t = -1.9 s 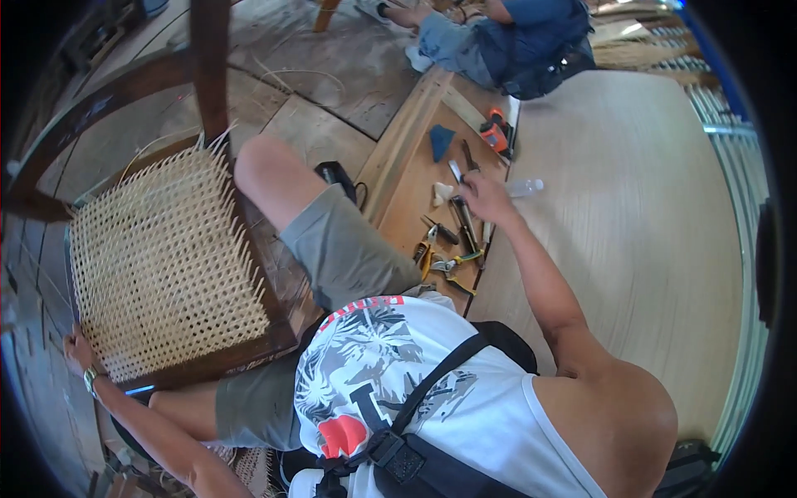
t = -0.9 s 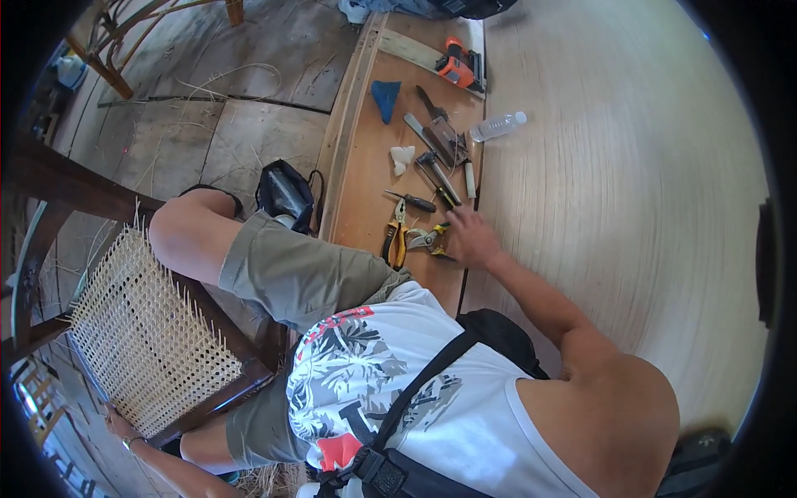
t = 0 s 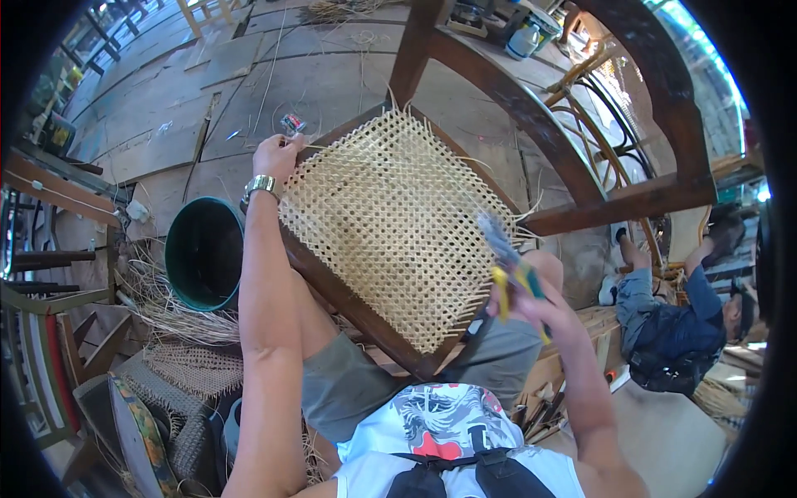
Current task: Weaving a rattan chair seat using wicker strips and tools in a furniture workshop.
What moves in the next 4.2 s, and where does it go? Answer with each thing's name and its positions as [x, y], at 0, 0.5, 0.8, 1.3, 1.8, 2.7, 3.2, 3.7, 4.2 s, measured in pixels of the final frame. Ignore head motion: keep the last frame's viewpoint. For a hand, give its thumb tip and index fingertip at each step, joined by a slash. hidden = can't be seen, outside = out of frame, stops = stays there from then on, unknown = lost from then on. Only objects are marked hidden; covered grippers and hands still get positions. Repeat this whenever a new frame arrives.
yellow and green pruning shears: [511, 266] [367, 169] [355, 161] [359, 206] [370, 226] stops
small steel knife: hidden hidden hidden hidden [313, 143] [293, 136] [282, 133] [283, 134] [305, 132]
left hand: [301, 135]/[293, 149] [303, 139]/[296, 150] [300, 138]/[296, 153] [249, 131]/[241, 145] [318, 149]/[312, 141] [292, 133]/[290, 143] [293, 131]/[286, 141] [293, 128]/[287, 140] [334, 145]/[303, 147]
right hand: [524, 303]/[500, 278] [368, 170]/[372, 179] [355, 162]/[359, 169] [370, 227]/[369, 185] [339, 161]/[336, 133] [335, 146]/[337, 144] [338, 145]/[327, 136] [340, 158]/[328, 145] [457, 137]/[462, 131]

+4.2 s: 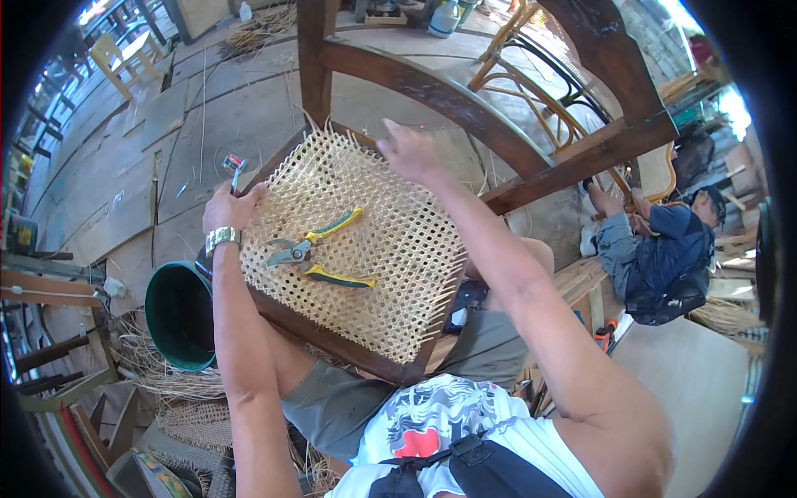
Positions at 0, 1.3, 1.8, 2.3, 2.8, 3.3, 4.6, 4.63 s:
small steel knife: [234, 183] [356, 139] [369, 146] [355, 141] [366, 163] [357, 159] [362, 147] [363, 148]
left hand: [264, 188]/[238, 197] [381, 150]/[376, 146] [387, 159]/[385, 156] [374, 145]/[377, 146] [375, 171]/[372, 162] [370, 165]/[366, 160] stops
right hand: [382, 142]/[387, 133] [403, 172]/[409, 173] [406, 171]/[409, 172] [417, 170]/[417, 171] [404, 166]/[403, 169] [394, 178]/[391, 169] [436, 149]/[431, 148] [436, 148]/[431, 148]

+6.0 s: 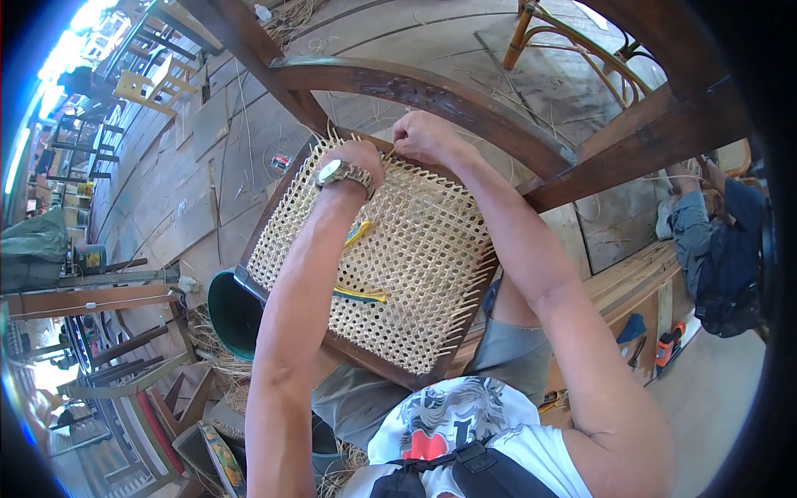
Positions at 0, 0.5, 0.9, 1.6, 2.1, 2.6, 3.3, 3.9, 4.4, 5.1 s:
small steel knife: hidden hidden hidden hidden hidden [364, 180] [353, 180] [344, 179] hidden hidden
long thin rattan strip: [389, 154] [388, 158] [337, 126] [383, 152] [384, 155] [378, 160] [354, 156] [364, 162] [364, 164] [319, 164]
left hand: [367, 166]/[361, 163] [365, 166]/[347, 176] [317, 130]/[302, 152] [352, 175]/[348, 177] [364, 177]/[354, 179] [365, 168]/[359, 190] [278, 202]/[264, 217] [340, 184]/[338, 189] [351, 177]/[343, 181] [277, 177]/[265, 193]
right hand: [402, 150]/[400, 148] [393, 137]/[403, 136] [358, 138]/[348, 143] [397, 143]/[395, 142] [395, 139]/[393, 139] [387, 170]/[384, 158] [369, 146]/[368, 143] [378, 145]/[380, 142] [373, 158]/[375, 155] [350, 141]/[353, 141]

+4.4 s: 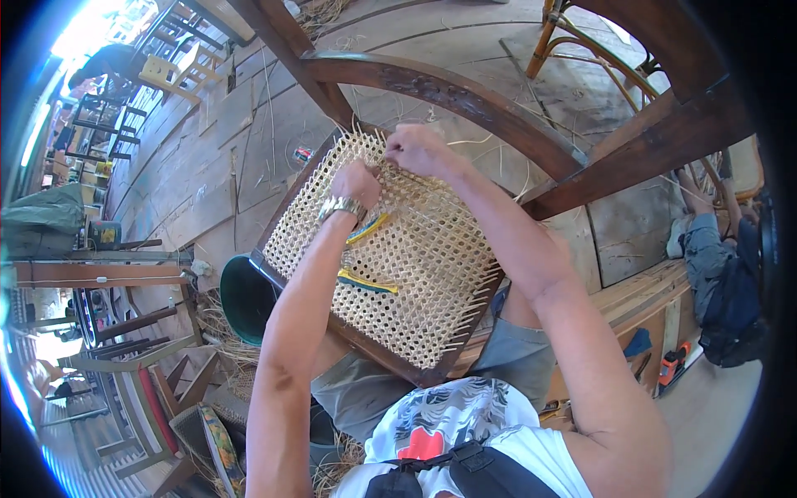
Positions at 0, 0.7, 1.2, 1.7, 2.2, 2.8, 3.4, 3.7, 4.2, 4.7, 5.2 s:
small steel knife: hidden hidden [360, 178] [360, 183] [323, 187] [279, 193] [287, 184] [303, 184] [333, 184] hidden hidden
long thin rattan strip: [382, 161] [339, 157] [376, 163] [365, 171] [328, 174] [337, 183] [328, 185] [309, 185] [357, 170] [365, 170] [354, 171]
left hand: [369, 172]/[361, 176] [298, 166]/[285, 180] [342, 182]/[339, 185] [353, 167]/[352, 184] [294, 182]/[278, 188] [294, 189]/[291, 197] [303, 183]/[297, 192] [282, 183]/[287, 193] [326, 186]/[328, 189] [337, 181]/[334, 181] [354, 181]/[346, 185]
right hand: [392, 155]/[394, 152] [371, 136]/[373, 137] [384, 150]/[387, 150] [374, 169]/[378, 166] [382, 162]/[383, 154] [446, 129]/[460, 108] [351, 178]/[353, 175] [333, 180]/[335, 178] [379, 151]/[384, 147] [377, 154]/[377, 153] [367, 171]/[374, 167]

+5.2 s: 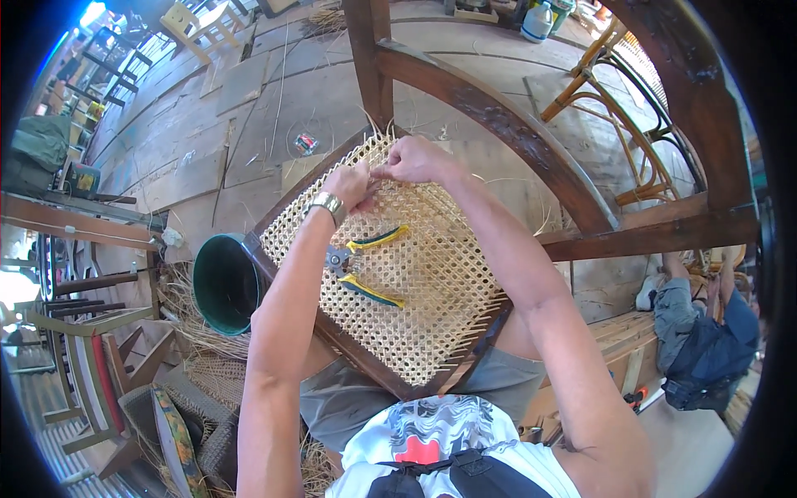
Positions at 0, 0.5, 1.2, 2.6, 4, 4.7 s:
long thin rattan strip: [377, 172] [338, 167] [381, 174] [371, 178] [359, 171] [319, 178]
left hand: [375, 182]/[363, 185] [297, 167]/[280, 174] [354, 185]/[352, 183] [344, 180]/[337, 182] [333, 179]/[332, 177] [241, 190]/[231, 198]
right hand: [393, 176]/[400, 173] [381, 160]/[382, 152] [395, 162]/[402, 162] [387, 167]/[394, 167] [370, 168]/[380, 165] [344, 187]/[341, 172]

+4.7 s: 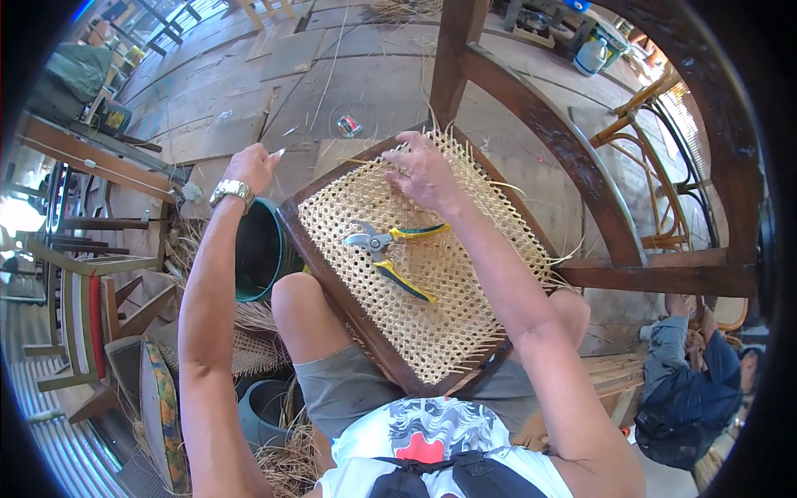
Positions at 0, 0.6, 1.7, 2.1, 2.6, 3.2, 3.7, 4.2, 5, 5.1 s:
yellow and green pruning shears: [390, 249] [390, 249] [390, 249] [390, 249] [390, 249] [390, 249] [390, 249] [390, 249] [413, 233] [416, 211]
small steel knife: [276, 156] hidden [314, 169] hidden hidden hidden hidden [348, 146] [336, 150] [332, 152]
long thin rattan strip: [367, 161] [387, 159] [373, 160] [376, 148] [381, 159] [378, 160] [381, 159] [375, 158] [365, 161] [362, 161]
left hand: [284, 156]/[270, 162] [373, 166]/[362, 166] [307, 167]/[304, 167] [361, 160]/[357, 159] [369, 166]/[362, 165] [364, 167]/[361, 165] [375, 161]/[351, 162] [361, 154]/[344, 169] [352, 157]/[347, 167] [351, 156]/[345, 164]
right hand: [391, 174]/[391, 159] [400, 156]/[405, 155] [374, 164]/[377, 160] [382, 150]/[385, 151] [399, 155]/[401, 157] [398, 156]/[401, 158] [392, 167]/[392, 160] [394, 155]/[397, 148] [428, 262]/[422, 220] [424, 242]/[420, 213]

